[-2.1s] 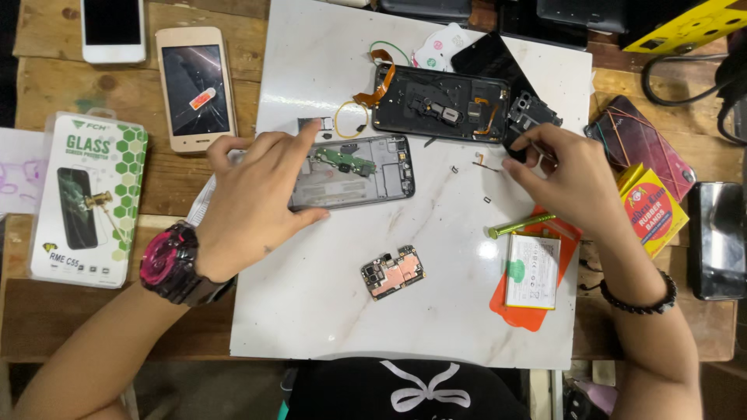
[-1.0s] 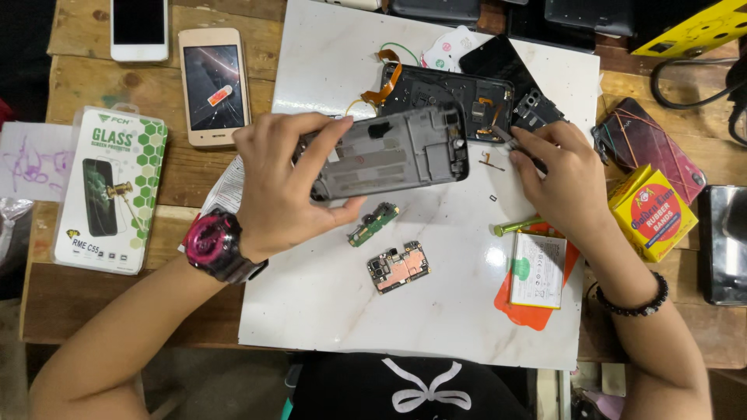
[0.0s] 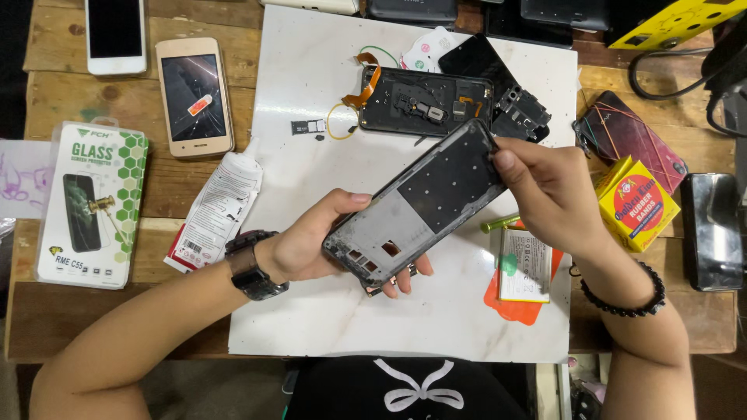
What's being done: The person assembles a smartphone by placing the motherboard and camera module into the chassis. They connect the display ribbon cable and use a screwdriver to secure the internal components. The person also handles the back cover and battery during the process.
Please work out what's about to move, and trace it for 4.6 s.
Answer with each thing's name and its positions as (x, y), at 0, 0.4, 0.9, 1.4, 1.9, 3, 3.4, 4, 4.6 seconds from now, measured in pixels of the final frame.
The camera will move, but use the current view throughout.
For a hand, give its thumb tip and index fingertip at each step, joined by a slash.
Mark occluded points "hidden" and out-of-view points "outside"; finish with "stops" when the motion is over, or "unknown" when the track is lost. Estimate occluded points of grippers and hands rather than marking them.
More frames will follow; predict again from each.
gray phone chassis: (418, 205) (410, 204) (415, 207) (417, 216) (431, 224) (431, 239) (431, 237) (408, 245) (412, 225)
left hand: (365, 191)/(428, 227) (359, 200)/(424, 234) (365, 224)/(415, 233) (375, 240)/(419, 223) (385, 271)/(410, 217) (374, 263)/(424, 234) (374, 263)/(425, 234) (373, 186)/(448, 201) (388, 184)/(446, 200)
right hand: (497, 154)/(478, 137) (483, 162)/(480, 144) (497, 158)/(496, 145) (495, 161)/(498, 155) (506, 176)/(503, 158) (514, 196)/(515, 175) (518, 192)/(518, 177) (481, 195)/(473, 182) (417, 290)/(396, 216)

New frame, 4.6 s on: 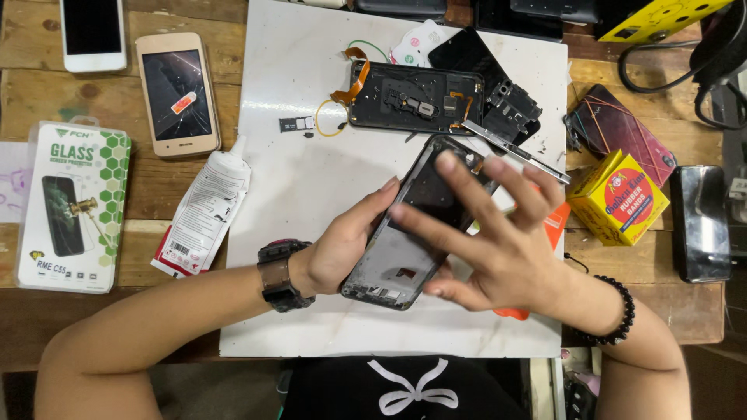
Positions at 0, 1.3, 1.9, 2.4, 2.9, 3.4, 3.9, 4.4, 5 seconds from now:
gray phone chassis: (414, 222) (455, 135) (439, 119) (440, 134) (473, 159) (453, 143) (473, 135) (473, 133) (475, 140)
left hand: (389, 179)/(448, 196) (401, 106)/(476, 117) (387, 85)/(461, 107) (411, 116)/(460, 79) (455, 174)/(491, 133) (441, 135)/(472, 114) (451, 149)/(477, 125) (451, 146)/(478, 119) (454, 156)/(481, 126)
right hand: (421, 289)/(398, 213) (432, 278)/(411, 202) (424, 263)/(409, 219) (425, 204)/(493, 138) (491, 145)/(598, 72) (525, 109)/(540, 123) (516, 116)/(518, 106) (513, 120)/(518, 104) (519, 117)/(530, 114)

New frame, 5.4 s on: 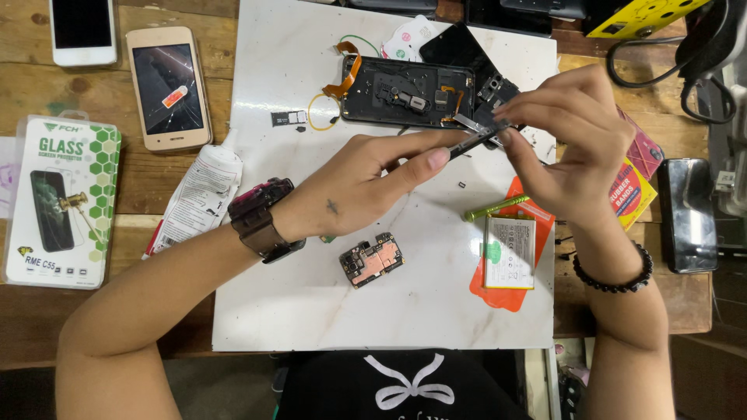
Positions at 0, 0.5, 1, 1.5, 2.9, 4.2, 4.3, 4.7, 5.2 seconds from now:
gray phone chassis: (462, 147) (433, 141) (382, 163) (384, 169) (388, 162) (388, 206) stops
small green circuit board: (328, 238) (328, 238) (328, 238) (328, 238) hidden (355, 216) (357, 216) (351, 219) (349, 216)
left hand: (444, 161)/(463, 138) (438, 187)/(425, 86) (375, 200)/(402, 100) (381, 207)/(404, 121) (340, 202)/(334, 192) (351, 234)/(358, 225) (350, 234)/(358, 228) (324, 200)/(329, 187) (330, 212)/(332, 192)
right hand: (504, 127)/(505, 116) (508, 114)/(518, 94) (465, 170)/(441, 163) (484, 172)/(460, 168) (436, 199)/(421, 168) (372, 251)/(358, 175) (376, 253)/(360, 170) (372, 257)/(351, 172) (369, 253)/(348, 184)

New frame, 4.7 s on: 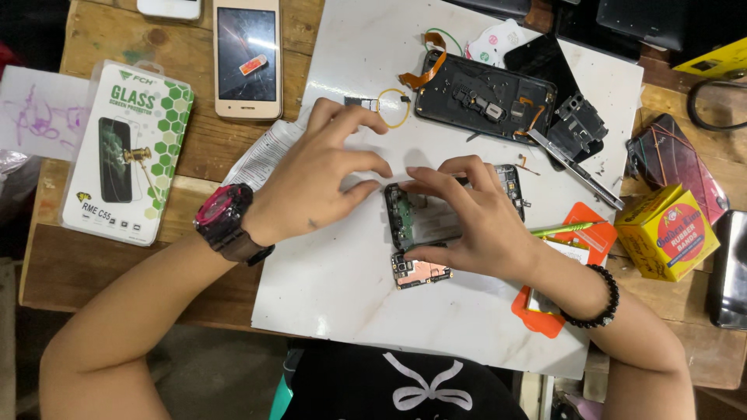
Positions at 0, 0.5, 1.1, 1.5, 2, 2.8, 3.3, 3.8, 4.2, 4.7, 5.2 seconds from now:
left hand: (376, 192)/(385, 179) (380, 204)/(385, 184) (379, 208)/(378, 198) (380, 210)/(382, 198) (375, 212)/(374, 202) (380, 214)/(387, 203) (372, 207)/(388, 194) (378, 203)/(383, 195) (374, 205)/(378, 201) (373, 206)/(381, 197) (378, 205)/(390, 193)
right hand: (413, 257)/(413, 169) (410, 252)/(405, 179) (410, 248)/(402, 216) (407, 245)/(401, 214) (417, 256)/(401, 236) (418, 250)/(403, 231) (424, 248)/(402, 233) (423, 252)/(402, 235) (429, 235)/(407, 216) (472, 222)/(450, 198) (667, 308)/(703, 281)

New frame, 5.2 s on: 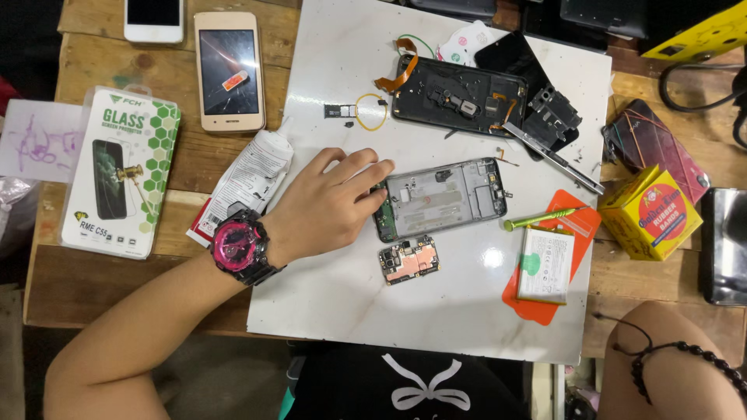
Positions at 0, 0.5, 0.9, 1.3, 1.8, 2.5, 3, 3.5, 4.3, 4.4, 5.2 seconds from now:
gray phone chassis: (440, 199) (441, 201) (440, 201) (433, 202) (433, 197) (424, 190) (432, 188) (428, 191) (433, 189) (433, 190) (429, 197)
copper-shielded motherboard: (407, 260) (407, 260) (407, 260) (407, 260) (407, 260) (407, 260) (408, 261) (471, 183) (486, 180) (486, 181) (478, 194)
left hand: (366, 206)/(376, 193) (369, 207)/(381, 194) (368, 208)/(381, 193) (364, 204)/(382, 190) (381, 245)/(388, 168) (368, 221)/(390, 157) (371, 221)/(393, 157) (372, 223)/(390, 158) (375, 229)/(389, 162) (375, 228)/(387, 163) (371, 231)/(393, 165)
right hand: (634, 280)/(660, 250) (595, 276)/(602, 264) (521, 239)/(510, 240) (466, 117)/(472, 91) (469, 112)/(473, 101) (425, 270)/(417, 239) (420, 272)/(425, 241) (505, 197)/(514, 167) (488, 207)/(498, 145) (489, 217)/(496, 143) (484, 229)/(479, 162)

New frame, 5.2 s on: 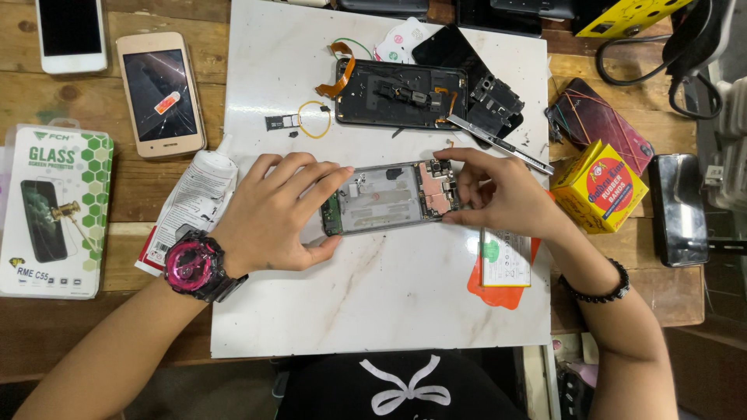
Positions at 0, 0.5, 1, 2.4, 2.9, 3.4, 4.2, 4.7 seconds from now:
left hand: (336, 238)/(348, 170) (337, 239)/(349, 171) (336, 237)/(348, 172) (372, 255)/(389, 195) (402, 244)/(426, 193) (399, 233)/(422, 196) (394, 237)/(416, 185) (393, 236)/(410, 185)
right hand: (449, 221)/(435, 156) (449, 223)/(438, 161) (448, 226)/(437, 156) (455, 194)/(448, 153) (475, 201)/(441, 185) (467, 202)/(441, 185) (471, 190)/(446, 165) (468, 203)/(444, 194)

